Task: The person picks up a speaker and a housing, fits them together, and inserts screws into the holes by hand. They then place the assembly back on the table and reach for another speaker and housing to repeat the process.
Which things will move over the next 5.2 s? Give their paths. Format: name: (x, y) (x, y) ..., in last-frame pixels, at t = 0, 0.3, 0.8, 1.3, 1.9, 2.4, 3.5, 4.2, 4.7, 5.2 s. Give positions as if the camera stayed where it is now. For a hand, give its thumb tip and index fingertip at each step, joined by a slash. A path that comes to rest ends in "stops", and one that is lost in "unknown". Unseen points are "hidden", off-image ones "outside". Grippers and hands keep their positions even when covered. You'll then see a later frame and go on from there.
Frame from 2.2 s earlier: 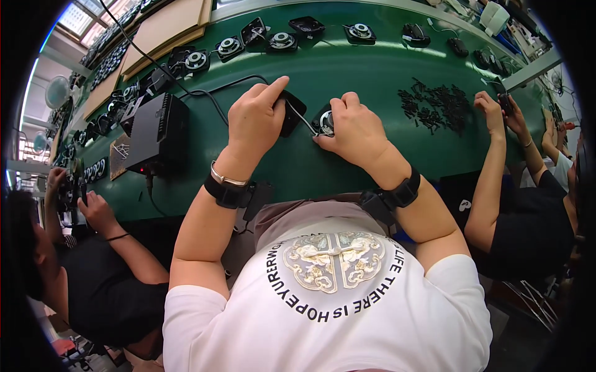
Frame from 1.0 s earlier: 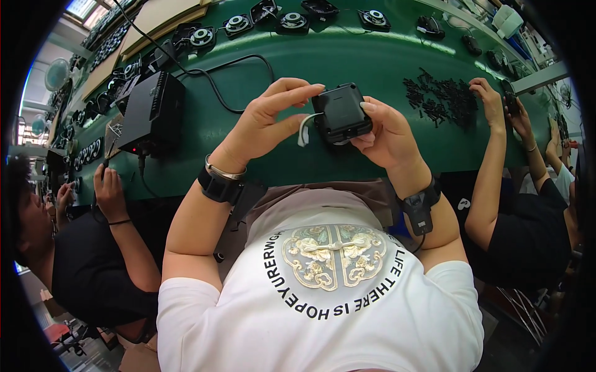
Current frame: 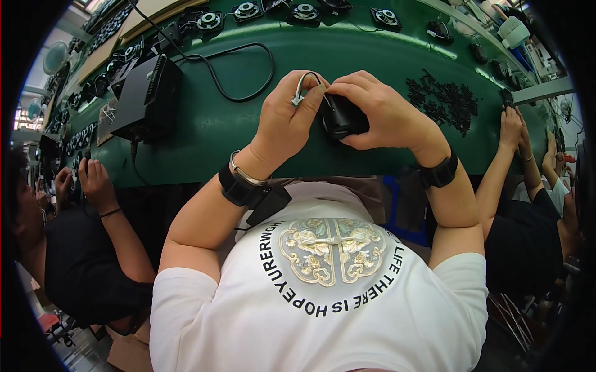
black speaker housing: (343, 116) (346, 116) (348, 121) (345, 120) (341, 118) (337, 129) stops
small black screw: hidden hidden hidden hidden hidden (424, 114) (340, 112) hidden hidden hidden
small black screw: hidden hidden hidden hidden hidden hidden hidden (422, 116) (365, 141) (356, 138)
left hand: (321, 92)/(319, 93) (321, 91)/(327, 92) (339, 107)/(339, 102) (328, 139)/(336, 86) (327, 143)/(331, 99) (335, 148)/(341, 122) (334, 158)/(352, 129) (333, 156)/(352, 128) unknown
right hand: (349, 136)/(330, 89) (350, 138)/(330, 94) (350, 141)/(340, 96) (351, 140)/(339, 97) (338, 139)/(339, 97) (417, 123)/(426, 113) (350, 111)/(357, 109) (423, 120)/(425, 119) (368, 144)/(370, 144) (360, 139)/(365, 140)

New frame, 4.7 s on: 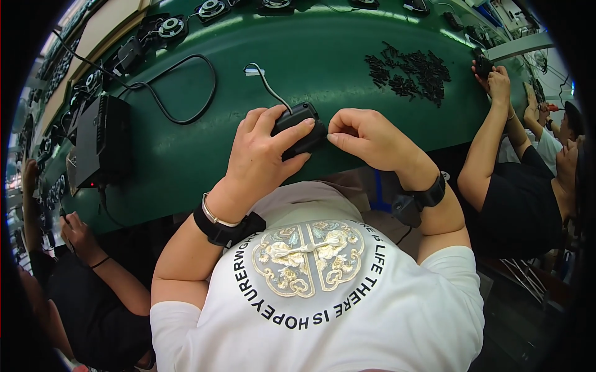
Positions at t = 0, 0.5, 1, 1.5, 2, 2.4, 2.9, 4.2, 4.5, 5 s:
black speaker housing: (299, 131) (296, 131) (299, 131) (299, 131) (294, 130) (296, 130) (301, 130) (295, 126) (295, 128) (324, 77)
small black screw: hidden hidden (372, 90) (337, 124) hidden hidden hidden hidden hidden hidden
right hand: (331, 138)/(334, 137) (321, 135)/(327, 134) (365, 100)/(368, 95) (347, 121)/(350, 118) (303, 153)/(307, 149) (320, 140)/(316, 135) (365, 124)/(359, 112) (280, 112)/(285, 109) (279, 117)/(283, 108) (386, 110)/(392, 106)

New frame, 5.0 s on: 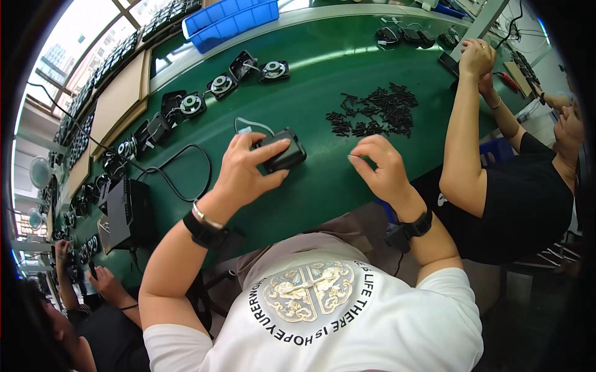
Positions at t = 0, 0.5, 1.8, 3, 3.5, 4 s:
black speaker housing: (282, 152) (338, 41) (341, 48) stops
black speaker housing: (243, 65) (243, 65) (243, 65) (258, 202) (269, 158) (262, 177)
speaker with silver magnet: (274, 71) (274, 71) (285, 68) (274, 166) (271, 186) (271, 186)
left hand: (280, 172)/(288, 141) (335, 60)/(336, 43) (239, 79)/(234, 58) (277, 170)/(263, 171) (267, 164)/(254, 139) (263, 151)/(259, 139)
right hand: (351, 160)/(355, 155) (383, 162)/(387, 162) (295, 75)/(286, 52) (281, 200)/(278, 153) (297, 134)/(296, 119) (288, 176)/(266, 119)

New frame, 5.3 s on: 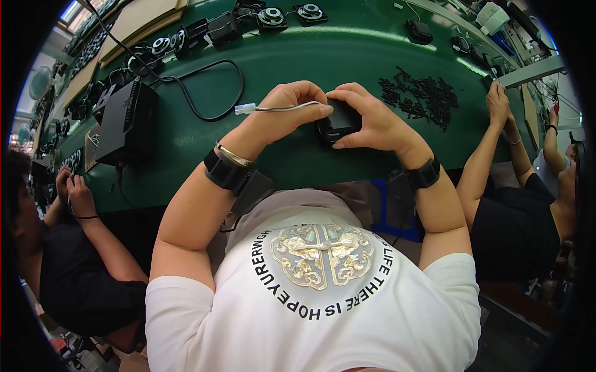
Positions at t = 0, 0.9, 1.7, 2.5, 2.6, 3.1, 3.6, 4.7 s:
black speaker housing: (339, 119) (335, 127) (319, 144) (313, 146) (313, 147) (313, 146) (319, 144) (319, 147)
small black screw: hidden hidden hidden (385, 99) (384, 99) (385, 103) (344, 115) hidden
left hand: (329, 117)/(322, 99) (319, 150)/(323, 85) (317, 168)/(326, 137) (306, 175)/(321, 140) (305, 175)/(321, 140) (306, 174)/(324, 139) (310, 174)/(329, 138) (313, 171)/(332, 137)
right hand: (339, 145)/(329, 97) (340, 147)/(329, 106) (327, 159)/(341, 103) (389, 104)/(391, 98) (388, 104)/(391, 100) (387, 106)/(386, 101) (350, 116)/(346, 111) (326, 114)/(322, 107)

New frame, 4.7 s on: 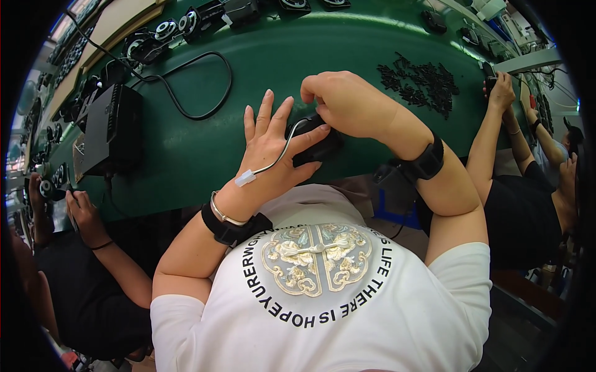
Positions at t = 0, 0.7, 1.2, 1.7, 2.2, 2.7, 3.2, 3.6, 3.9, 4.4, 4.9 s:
small black screw: hidden hidden hidden (358, 107) (348, 131) (342, 137) (339, 142) (339, 142) hidden hidden hidden
small black screw: hidden hidden hidden hidden hidden hidden hidden hidden (384, 92) (363, 113) hidden
right hand: (321, 104)/(316, 97) (324, 108)/(324, 102) (325, 110)/(326, 104) (366, 105)/(365, 96) (351, 132)/(351, 129) (347, 142)/(347, 139) (344, 143)/(345, 140) (345, 145)/(346, 139) (383, 100)/(385, 95) (368, 118)/(367, 111) (324, 157)/(322, 150)

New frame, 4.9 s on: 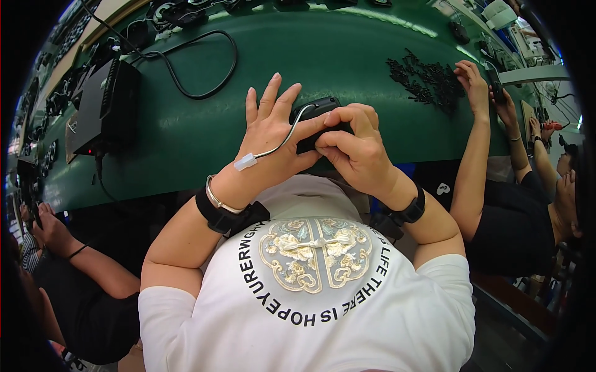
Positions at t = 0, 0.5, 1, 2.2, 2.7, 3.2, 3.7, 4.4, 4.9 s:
black speaker housing: (317, 124) (321, 125) (318, 126) (319, 135) (357, 97) (435, 17) (430, 20) (436, 19) (441, 15)
left hand: (310, 152)/(331, 117) (307, 154)/(329, 119) (311, 154)/(330, 119) (304, 157)/(323, 122) (306, 143)/(329, 104) (279, 128)/(289, 84) (279, 129)/(287, 85) (178, 70)/(225, 44) (211, 80)/(181, 48)
right hand: (324, 147)/(323, 140) (411, 99)/(413, 93) (319, 94)/(319, 91) (326, 144)/(305, 106) (351, 115)/(345, 76) (423, 23)/(436, 21) (421, 23)/(438, 24) (428, 12)/(450, 11) (359, 98)/(370, 68)

